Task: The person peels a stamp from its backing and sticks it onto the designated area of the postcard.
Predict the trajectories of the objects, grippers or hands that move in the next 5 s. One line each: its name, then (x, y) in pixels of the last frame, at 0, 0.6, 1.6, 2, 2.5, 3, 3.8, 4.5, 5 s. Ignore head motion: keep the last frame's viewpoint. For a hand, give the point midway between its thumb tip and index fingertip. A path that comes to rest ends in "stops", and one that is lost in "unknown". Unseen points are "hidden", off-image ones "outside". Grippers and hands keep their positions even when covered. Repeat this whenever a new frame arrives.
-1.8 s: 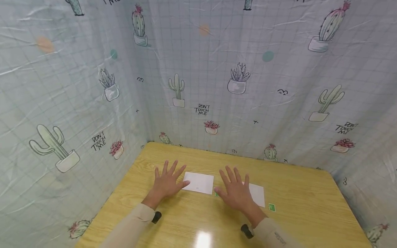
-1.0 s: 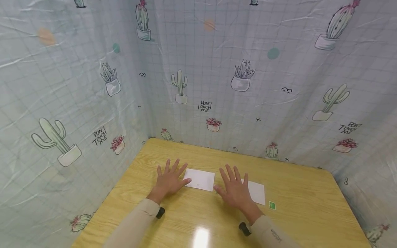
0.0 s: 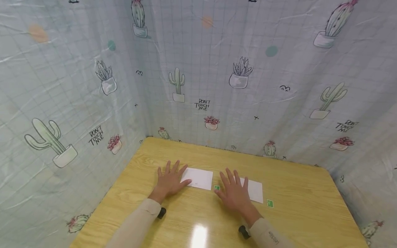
right hand: (217, 182) (216, 182) (214, 188) (214, 189) stops

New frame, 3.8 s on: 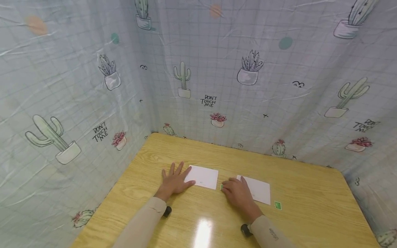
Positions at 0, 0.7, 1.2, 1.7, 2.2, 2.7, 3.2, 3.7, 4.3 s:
right hand: (221, 190) (222, 189) (223, 188) (224, 182) (224, 183) (223, 186) (226, 183) stops

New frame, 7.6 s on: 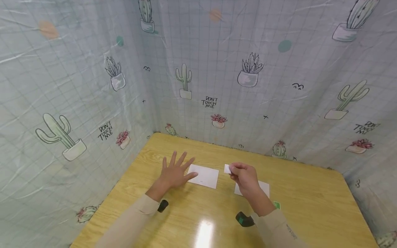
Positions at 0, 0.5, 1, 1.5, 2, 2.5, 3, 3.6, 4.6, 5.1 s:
left hand: (194, 166) (193, 164) (196, 163) (200, 162) (203, 161) (204, 161) (206, 162) (211, 165) (216, 167) (217, 167)
right hand: (229, 166) (229, 165) (227, 164) (224, 163) stops

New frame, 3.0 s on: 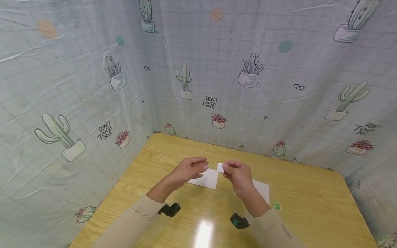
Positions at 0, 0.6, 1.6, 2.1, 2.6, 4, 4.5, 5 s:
left hand: (206, 163) (211, 166) (216, 168) stops

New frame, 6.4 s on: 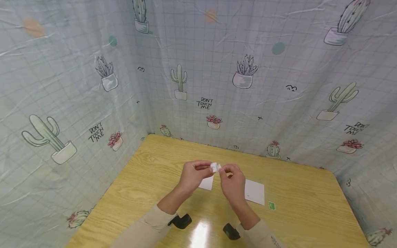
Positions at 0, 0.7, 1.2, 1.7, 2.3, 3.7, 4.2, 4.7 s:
small green stamp with white back: (213, 167) (209, 166) (208, 166) (208, 166) (210, 167) (221, 173) stops
left hand: (212, 167) (206, 166) (206, 166) (206, 166) (207, 167) (217, 171) (218, 172) (218, 175)
right hand: (219, 170) (224, 170) (225, 174) (224, 179) (225, 181) (222, 173) stops

